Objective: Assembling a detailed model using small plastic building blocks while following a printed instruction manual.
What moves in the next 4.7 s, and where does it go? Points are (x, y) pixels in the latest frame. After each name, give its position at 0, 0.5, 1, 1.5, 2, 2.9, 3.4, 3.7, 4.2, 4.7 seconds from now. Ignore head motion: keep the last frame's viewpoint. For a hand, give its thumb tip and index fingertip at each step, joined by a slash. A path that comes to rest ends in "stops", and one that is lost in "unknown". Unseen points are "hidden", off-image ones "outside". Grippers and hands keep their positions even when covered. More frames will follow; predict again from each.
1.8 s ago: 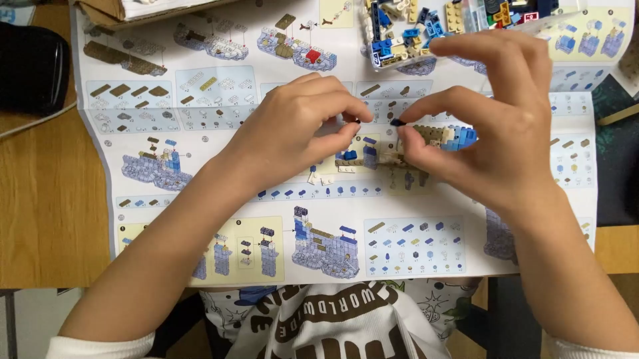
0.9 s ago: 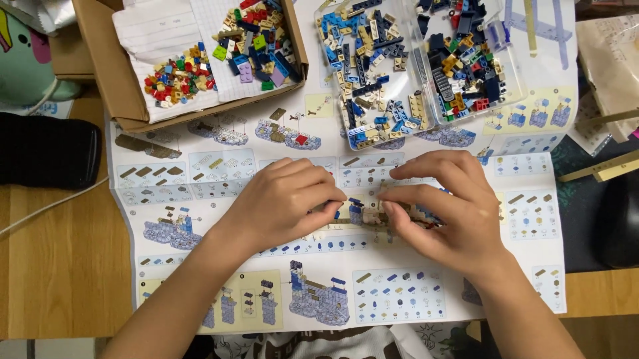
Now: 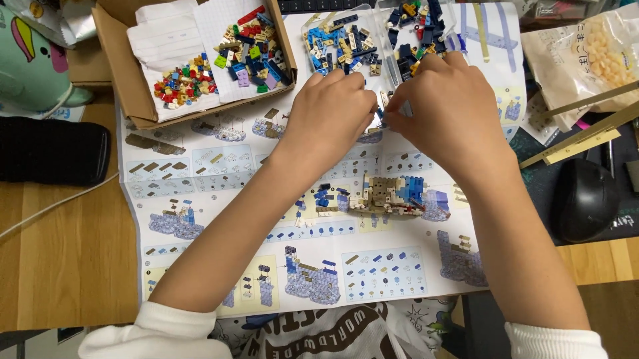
left hand: (366, 108)/(360, 114) (381, 125)/(380, 120) (383, 120)/(378, 116) (378, 100)/(376, 98) (340, 150)/(340, 166) (327, 178)/(325, 194) (330, 178)/(332, 187) (329, 181)/(330, 181) (327, 183)/(334, 176) (327, 175)/(335, 171)
right hand: (390, 113)/(395, 111) (391, 98)/(392, 95) (408, 96)/(411, 102) (412, 109)/(417, 113) (379, 145)/(384, 130) (331, 196)/(334, 179) (331, 191)/(333, 178) (333, 185)/(335, 177) (369, 133)/(372, 130) (378, 85)/(380, 84)

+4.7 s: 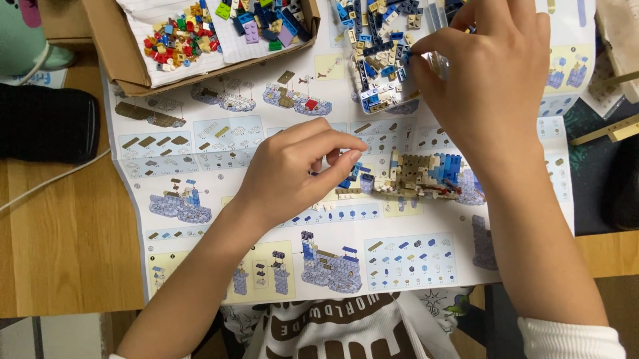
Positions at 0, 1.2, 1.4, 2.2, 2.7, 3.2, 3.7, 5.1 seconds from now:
small light blue brick: hidden (443, 85) (450, 91) (374, 158) (363, 161) stops
right hand: (417, 42)/(420, 41) (464, 88)/(468, 103) (468, 99)/(475, 106) (380, 166)/(379, 145) (417, 121)/(423, 105) (440, 102)/(443, 101) (467, 83)/(461, 78) (445, 99)/(434, 90)

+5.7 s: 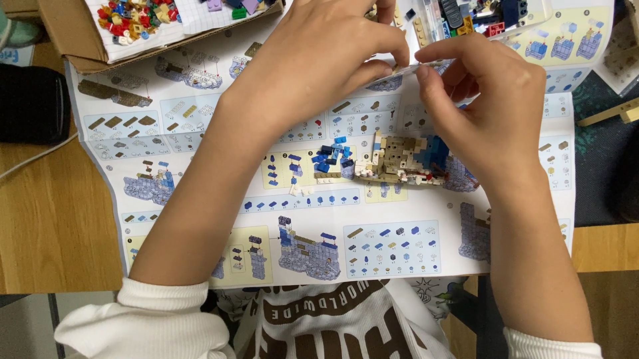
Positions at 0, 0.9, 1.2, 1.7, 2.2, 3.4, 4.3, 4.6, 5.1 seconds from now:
tiny white brick: hidden hidden hidden hidden hidden hidden (398, 6) (388, 26) outside
tiny white brick: hidden hidden hidden hidden hidden hidden (442, 13) (394, 49) outside
left hand: (394, 74)/(395, 65) (322, 155)/(308, 155) (329, 158)/(323, 146) (324, 36)/(345, 30) (310, 26)/(332, 28) (350, 20)/(355, 15) outside/(410, 2) (381, 27)/(393, 24) outside
right hand: (426, 64)/(423, 65) (423, 69)/(416, 69) (452, 52)/(439, 54) (406, 42)/(409, 30) (401, 31)/(414, 31) (412, 21)/(421, 21) (449, 10)/(454, 23) (407, 42)/(414, 44) (405, 53)/(373, 31)

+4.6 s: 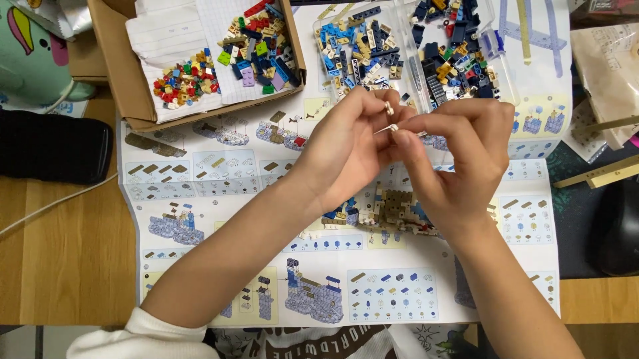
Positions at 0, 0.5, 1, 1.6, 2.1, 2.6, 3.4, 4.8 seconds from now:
tiny white brick: (388, 108) (304, 70) (271, 41) (276, 51) (291, 147) (312, 190) hidden hidden
tiny white brick: (393, 128) (308, 74) (269, 48) (273, 59) (286, 153) (309, 195) hidden hidden
left hand: (383, 108)/(392, 107) (272, 35)/(325, 14) outside (214, 3)/outside (253, 113)/(321, 104) (291, 158)/(340, 151) (325, 203)/(337, 194) (366, 110)/(383, 98)
right hand: (404, 124)/(409, 124) (402, 130)/(377, 111) (350, 51)/(335, 41) (360, 50)/(370, 44) (347, 58)/(358, 51) (353, 152)/(350, 146) (395, 123)/(394, 122) (417, 110)/(407, 111)

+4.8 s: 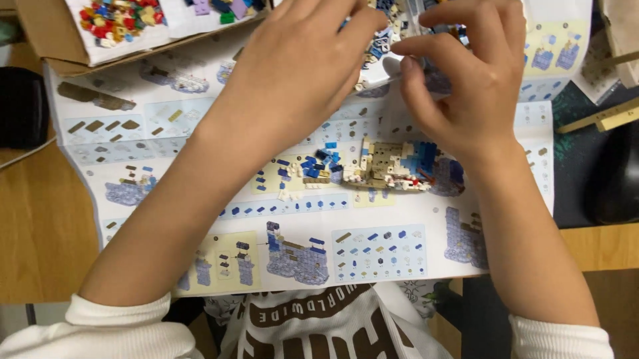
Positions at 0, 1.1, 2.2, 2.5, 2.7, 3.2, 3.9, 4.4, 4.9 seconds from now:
clear plastic hinged case of bricks: (414, 25) (414, 25) (414, 25) (414, 25) outside (419, 16) (411, 31) stops
left hand: (351, 48)/(371, 29) (310, 71)/(325, 63) (339, 116)/(351, 50) (346, 122)/(358, 51) (343, 129)/(356, 52) (335, 114)/(337, 66) (328, 114)/(310, 96) (319, 100)/(316, 54) (323, 98)/(312, 59)
right hand: (413, 46)/(400, 48) (403, 76)/(382, 48) (391, 72)/(397, 11) (383, 79)/(388, 23) (419, 54)/outside (531, 10)/(501, 7) (491, 31)/(490, 17) unknown

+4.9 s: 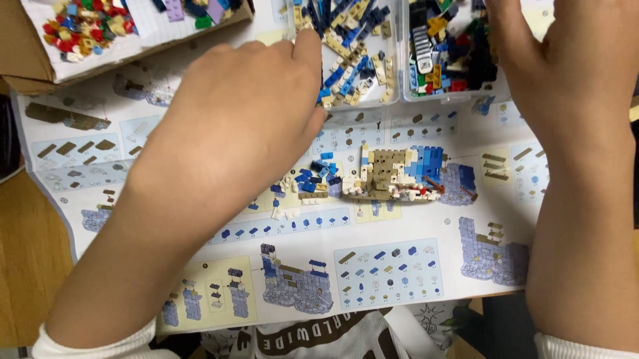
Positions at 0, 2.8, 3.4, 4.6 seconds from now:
left hand: (310, 104)/(295, 63) (300, 77)/(298, 74) (329, 118)/(327, 64) (321, 119)/(331, 56)

